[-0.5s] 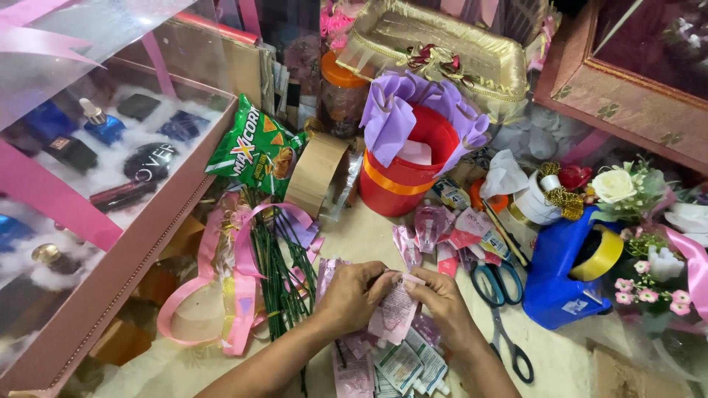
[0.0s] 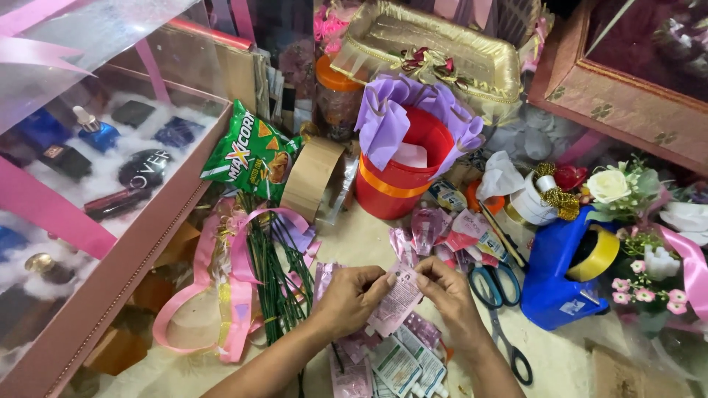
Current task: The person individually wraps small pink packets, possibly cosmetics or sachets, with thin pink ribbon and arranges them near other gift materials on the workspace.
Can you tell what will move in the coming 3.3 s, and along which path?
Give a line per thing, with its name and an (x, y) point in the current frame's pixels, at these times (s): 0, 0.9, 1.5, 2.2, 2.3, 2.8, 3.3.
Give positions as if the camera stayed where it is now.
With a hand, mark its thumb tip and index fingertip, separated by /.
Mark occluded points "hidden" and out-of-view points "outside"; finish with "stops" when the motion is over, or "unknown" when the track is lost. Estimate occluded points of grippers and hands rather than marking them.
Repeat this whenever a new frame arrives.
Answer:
small pink sachet: (396, 301) (385, 306) (385, 307) (380, 315) (380, 316) (384, 307) (394, 299)
left hand: (392, 278)/(379, 303) (386, 279)/(390, 268) (394, 291)/(392, 271) (393, 298)/(390, 282) (392, 295)/(391, 281) (395, 299)/(387, 283) (392, 295)/(380, 286)
right hand: (415, 279)/(409, 285) (402, 285)/(404, 300) (394, 289)/(400, 304) (387, 296)/(368, 296) (388, 297)/(368, 289) (388, 298)/(399, 300) (413, 279)/(413, 282)

